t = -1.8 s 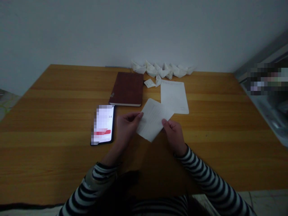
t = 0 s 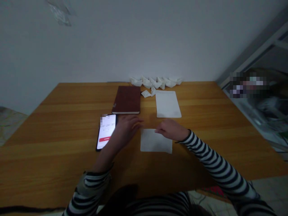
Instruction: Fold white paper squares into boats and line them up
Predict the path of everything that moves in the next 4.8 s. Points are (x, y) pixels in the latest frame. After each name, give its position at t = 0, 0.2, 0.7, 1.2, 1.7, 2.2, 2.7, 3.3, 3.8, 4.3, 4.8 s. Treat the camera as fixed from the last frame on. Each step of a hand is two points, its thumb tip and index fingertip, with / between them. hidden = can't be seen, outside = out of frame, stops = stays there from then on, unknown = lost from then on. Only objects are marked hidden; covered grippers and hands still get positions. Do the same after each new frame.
white paper sheet: (156, 141) (153, 140) (151, 136) (150, 137) (149, 133) (150, 136) (159, 121) (157, 137) (153, 135) (153, 136) (142, 122)
left hand: (139, 124)/(141, 123) (148, 128)/(151, 131) (143, 126)/(145, 127) (140, 128)/(145, 127) (138, 125)/(142, 124) (144, 126)/(148, 126) unknown
right hand: (155, 132)/(161, 135) (150, 130)/(155, 133) (155, 123)/(152, 121) (151, 126)/(150, 126) (156, 123)/(154, 122) (155, 124)/(152, 125) (168, 116)/(166, 118) (159, 121)/(153, 117) (155, 125)/(152, 126) (154, 125)/(152, 126) (169, 115)/(167, 114)

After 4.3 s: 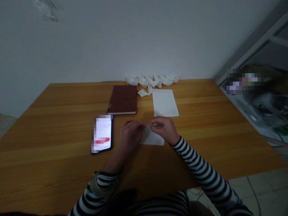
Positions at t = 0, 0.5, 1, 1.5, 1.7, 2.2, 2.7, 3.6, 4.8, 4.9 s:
white paper sheet: (150, 136) (139, 122) (148, 136) (133, 119) (134, 113) (140, 126) (141, 134) (144, 139) (130, 125) (135, 126)
left hand: (143, 125)/(145, 127) (128, 118)/(131, 120) (140, 124)/(143, 126) (120, 115)/(121, 114) (122, 116)/(122, 114) (152, 133)/(157, 132) (158, 144)/(159, 140) (136, 122)/(136, 126) (115, 113)/(114, 116) (122, 115)/(121, 118)
right hand: (152, 125)/(149, 126) (166, 114)/(164, 113) (147, 125)/(145, 126) (162, 117)/(161, 117) (158, 116)/(154, 116) (151, 121)/(146, 127) (147, 125)/(146, 127) (147, 128)/(146, 129) (154, 124)/(153, 126) (153, 121)/(151, 116)

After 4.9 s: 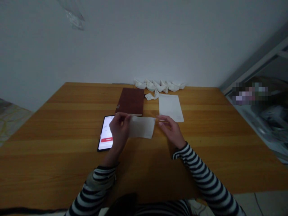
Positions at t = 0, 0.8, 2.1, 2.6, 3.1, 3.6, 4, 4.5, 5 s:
white paper sheet: (141, 127) (155, 138) (150, 123) (155, 122) (155, 123) (154, 124) (156, 135) (157, 142) (156, 143)
left hand: (129, 116)/(129, 118) (148, 129)/(150, 129) (139, 120)/(138, 116) (159, 133)/(158, 121) (156, 130)/(156, 120) (153, 127)/(155, 129) (139, 124)/(136, 118) (150, 135)/(153, 126) (151, 135)/(153, 125)
right hand: (159, 124)/(157, 120) (158, 127)/(156, 128) (159, 124)/(152, 120) unknown

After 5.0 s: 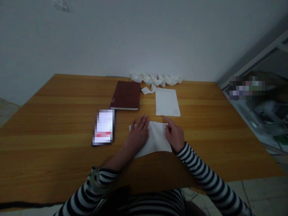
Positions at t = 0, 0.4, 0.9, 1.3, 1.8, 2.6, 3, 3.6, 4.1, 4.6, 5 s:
white paper sheet: (153, 137) (152, 138) (150, 137) (150, 136) (149, 135) (150, 133) (150, 133) (150, 134) (150, 134) (150, 134) (142, 131)
right hand: (167, 126)/(164, 117) (168, 127)/(165, 118) (168, 127)/(166, 118) (169, 128)/(167, 119) (168, 129)/(166, 120) (163, 129)/(167, 119) (169, 132)/(173, 121) (163, 135)/(168, 122) (165, 140)/(163, 132) (166, 146)/(165, 134) (168, 147)/(167, 135)

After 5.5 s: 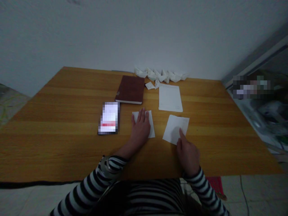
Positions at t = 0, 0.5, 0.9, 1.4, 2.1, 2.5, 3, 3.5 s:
white paper sheet: (144, 124) (139, 127) (141, 128) (145, 124) (137, 117) (143, 118) (145, 118) (148, 127)
white paper half sheet: (176, 130) (156, 120) (142, 126) (145, 123) (138, 116) (144, 117) (146, 118) (148, 127)
left hand: (147, 123)/(148, 112) (133, 112)/(134, 107) (134, 115)/(132, 112) (137, 113)/(135, 115) (130, 114)/(130, 111) (136, 115)/(136, 111) (138, 116)/(137, 112) (139, 111)/(132, 102)
right hand: (180, 141)/(180, 130) (167, 124)/(166, 113) (148, 132)/(149, 122) (150, 126)/(157, 113) (160, 111)/(160, 104) (157, 107)/(160, 103) (162, 105)/(161, 101) (165, 112)/(160, 103)

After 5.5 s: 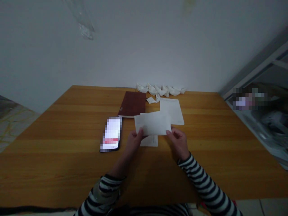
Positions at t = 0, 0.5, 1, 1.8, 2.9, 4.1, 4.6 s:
white paper sheet: (153, 124) (154, 129) (156, 130) (156, 131) (156, 130) (155, 131) (148, 149)
left hand: (145, 127)/(148, 132) (144, 126)/(142, 119) (142, 125)/(147, 133) (144, 127)/(148, 136) (141, 128)/(145, 137) (142, 128)/(146, 136) (150, 133)/(151, 132)
right hand: (167, 132)/(170, 139) (165, 130)/(162, 134) (167, 130)/(166, 139) (169, 130)/(169, 140) (173, 128)/(176, 137) (172, 129)/(177, 129) (158, 137)/(164, 140)

